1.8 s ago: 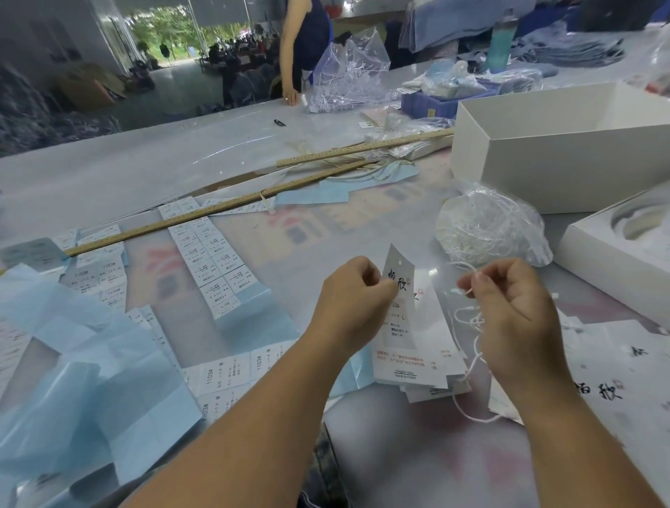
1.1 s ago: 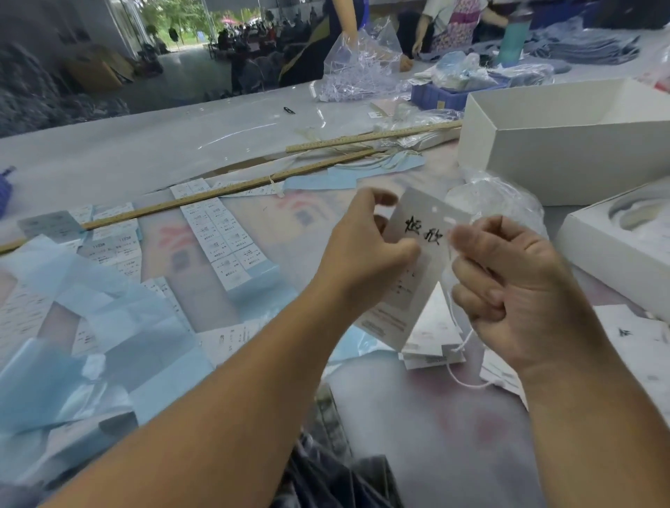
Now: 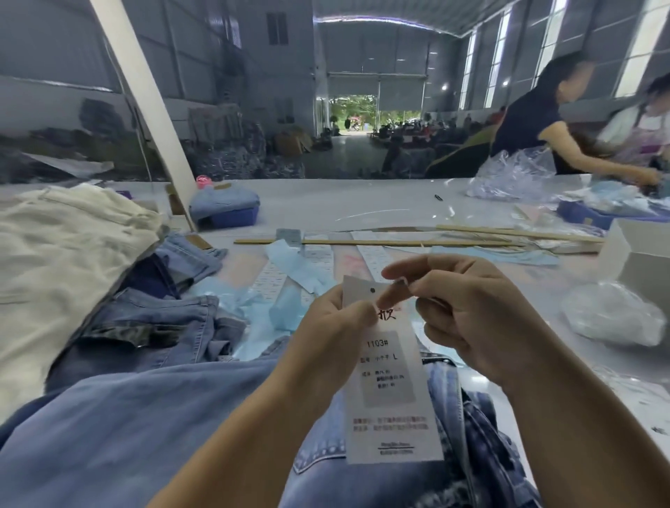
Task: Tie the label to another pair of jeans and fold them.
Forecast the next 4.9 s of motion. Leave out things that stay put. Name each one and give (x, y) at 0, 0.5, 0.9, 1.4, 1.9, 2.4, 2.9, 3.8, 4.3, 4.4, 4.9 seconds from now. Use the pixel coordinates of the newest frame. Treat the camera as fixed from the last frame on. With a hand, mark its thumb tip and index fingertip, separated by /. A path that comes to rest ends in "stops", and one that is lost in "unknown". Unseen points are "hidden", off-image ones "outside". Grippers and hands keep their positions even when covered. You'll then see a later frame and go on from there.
white paper hang tag: (387, 375) (350, 398) (368, 479) (396, 485) (403, 489) (406, 504) outside outside outside outside outside
white tag string: (403, 283) (385, 333) (380, 385) (417, 384) (416, 390) (420, 408) (462, 451) (475, 445) (528, 430) (534, 408) (513, 476)
blue jeans: (199, 429) (199, 429) (199, 429) (199, 429) (199, 429) (199, 429) (199, 429) (199, 429) (199, 429) (235, 449) (240, 428)
left hand: (376, 320)/(391, 303) (353, 335)/(364, 328) (369, 419)/(384, 402) (402, 419)/(418, 409) (419, 419)/(428, 413) (422, 429)/(435, 434) (431, 427)/(442, 446) (446, 384)/(445, 403) (448, 353)/(459, 359) (437, 359)/(442, 348) (410, 369)/(433, 369)
right hand: (407, 290)/(383, 282) (385, 328)/(406, 326) (397, 378)/(377, 381) (426, 372)/(425, 388) (422, 387)/(422, 400) (421, 410)/(410, 414) (432, 438)/(412, 428) (457, 389)/(444, 395) (522, 408)/(537, 417) (528, 413)/(549, 411) (470, 416)/(460, 422)

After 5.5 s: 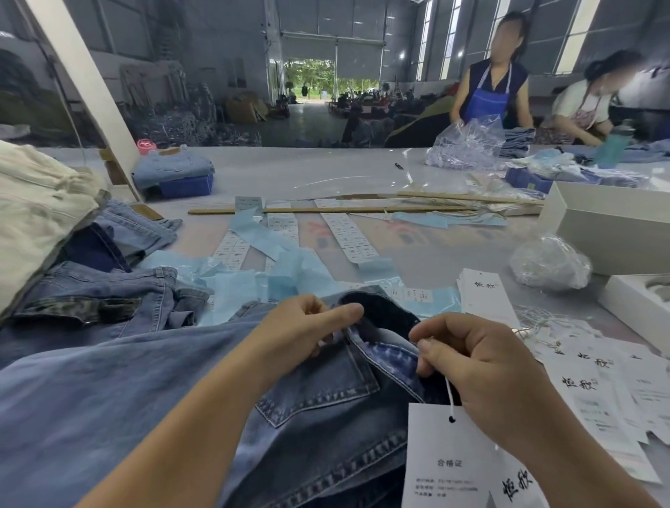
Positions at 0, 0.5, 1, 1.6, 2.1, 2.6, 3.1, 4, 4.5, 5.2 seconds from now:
white paper hang tag: (447, 463) (446, 459) (387, 412) (380, 374) (369, 369) (378, 380) (379, 385) (335, 346) (343, 348) (349, 346)
white tag string: (449, 396) (445, 374) (415, 354) (387, 347) hidden hidden hidden (381, 297) (360, 295) (358, 297)
blue jeans: (183, 388) (193, 410) (197, 380) (228, 333) (234, 321) (228, 340) (226, 346) (216, 332) stops
left hand: (373, 306)/(335, 326) (439, 372)/(432, 329) (376, 293)/(386, 285) (367, 286)/(372, 291) (365, 292)/(370, 291) (364, 302)/(383, 296) (368, 300)/(379, 297) (337, 270)/(339, 277) (353, 280)/(359, 289) (357, 280)/(364, 286)
right hand: (418, 341)/(409, 349) (423, 322)/(404, 326) (411, 327)/(393, 315) (383, 307)/(371, 306) (380, 313)/(358, 309) (382, 320)/(361, 315) (384, 320)/(363, 318) (386, 304)/(378, 296) (392, 318)/(369, 305) (357, 287)/(358, 282)

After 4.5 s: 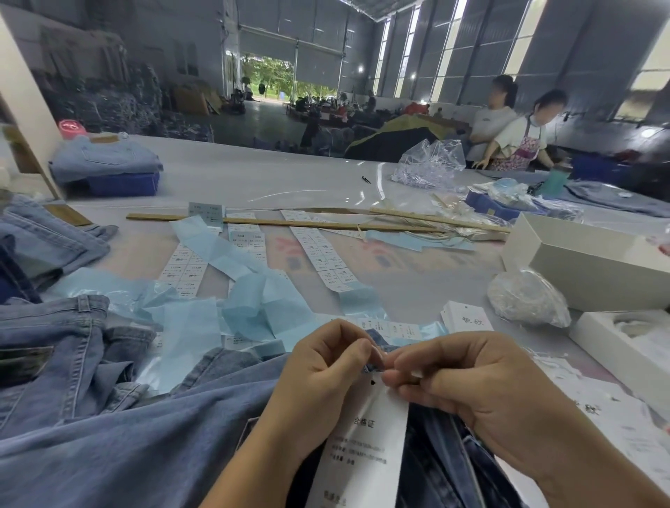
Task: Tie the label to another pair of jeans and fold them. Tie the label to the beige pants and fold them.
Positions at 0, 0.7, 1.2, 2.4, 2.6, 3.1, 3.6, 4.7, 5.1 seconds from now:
white paper hang tag: (364, 445) (375, 446) (375, 438) (381, 443) (379, 447) (368, 455) (384, 441) hidden hidden
white tag string: (381, 367) (382, 371) (389, 372) (389, 370) (386, 380) (372, 390) (390, 359) hidden hidden
left hand: (370, 345)/(382, 361) (377, 347)/(385, 354) (357, 352)/(368, 351) (385, 359)/(397, 362) (382, 362)/(395, 367) (396, 369)/(380, 373) (390, 394)/(376, 374) outside outside
right hand: (417, 393)/(399, 387) (380, 358)/(382, 353) (396, 350)/(396, 354) (386, 362)/(391, 365) (388, 367)/(385, 370) (385, 374)/(381, 381) (400, 359)/(399, 354) outside outside

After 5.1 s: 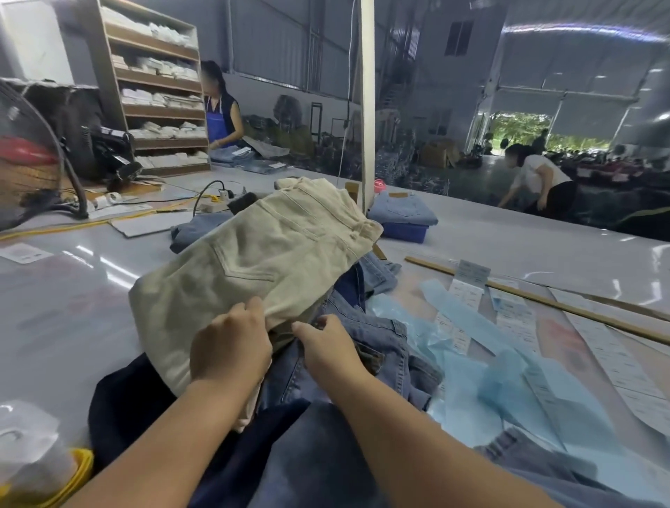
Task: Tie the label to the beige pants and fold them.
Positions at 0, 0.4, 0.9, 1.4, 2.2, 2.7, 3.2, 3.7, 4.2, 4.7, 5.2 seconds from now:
beige pants: (251, 267) (260, 263) (578, 484) outside (352, 336) (345, 373) (424, 480) outside outside outside (389, 493)
left hand: (251, 318)/(249, 322) (256, 325)/(259, 296) outside outside/(431, 388) (336, 276)/(301, 260) (336, 362)/(254, 329) (378, 401)/(371, 386) outside (400, 432)/(393, 441) (396, 375)/(365, 372) outside
right hand: (291, 323)/(304, 326) (322, 253)/(319, 275) outside outside (410, 279)/(417, 284) (378, 418)/(399, 376) outside/(560, 392) unknown

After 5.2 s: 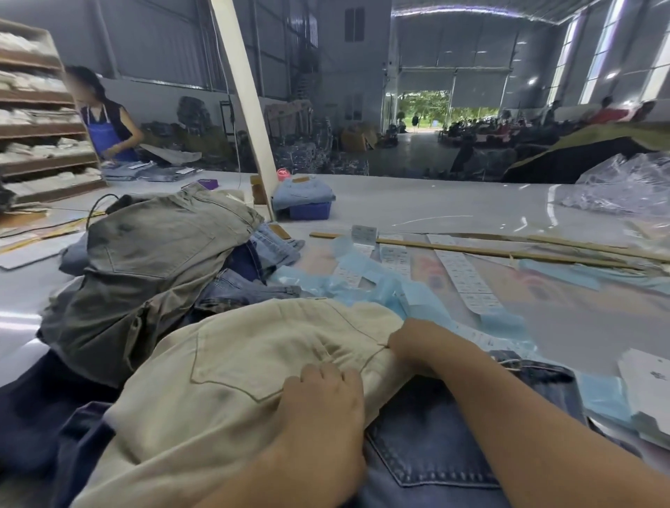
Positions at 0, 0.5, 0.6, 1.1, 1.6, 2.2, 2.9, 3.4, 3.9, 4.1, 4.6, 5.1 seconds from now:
beige pants: (241, 388) (218, 373) (228, 373) (283, 359) (256, 391) (331, 436) (343, 439) (371, 455) (377, 433) (372, 417) (379, 419) (384, 427)
left hand: (355, 421)/(349, 369) (297, 383)/(294, 369) (277, 382)/(284, 369) (281, 341)/(299, 342) (363, 434)/(352, 386) outside/(505, 378) (504, 399)/(529, 437) (467, 321)/(477, 347) (628, 439)/(533, 459) (581, 397)/(530, 436) (536, 412)/(531, 455) (512, 425)/(517, 413)
right hand: (395, 336)/(400, 337) (385, 289)/(398, 281) (386, 266)/(394, 282) (386, 361)/(403, 322) (453, 314)/(434, 305) (556, 376)/(548, 336) (595, 396)/(600, 407) (645, 357)/(668, 353) (631, 414)/(624, 409) (552, 426)/(603, 484) (556, 481)/(572, 484) (536, 429)/(579, 359)

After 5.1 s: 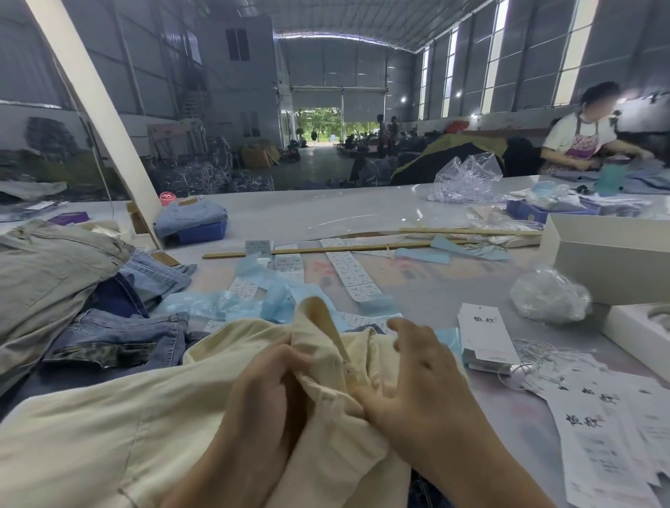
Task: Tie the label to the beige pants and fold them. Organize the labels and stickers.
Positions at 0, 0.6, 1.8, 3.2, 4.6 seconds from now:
beige pants: (220, 414) (218, 419) (207, 429) (220, 429) (230, 359)
left hand: (319, 378)/(323, 368) (336, 369)/(334, 369) (321, 397)/(327, 400) (319, 351)/(318, 353) (366, 305)/(361, 306)
right hand: (352, 378)/(381, 317) (346, 382)/(350, 374) (316, 407)/(322, 392) (327, 405)/(330, 412) (374, 312)/(374, 313)

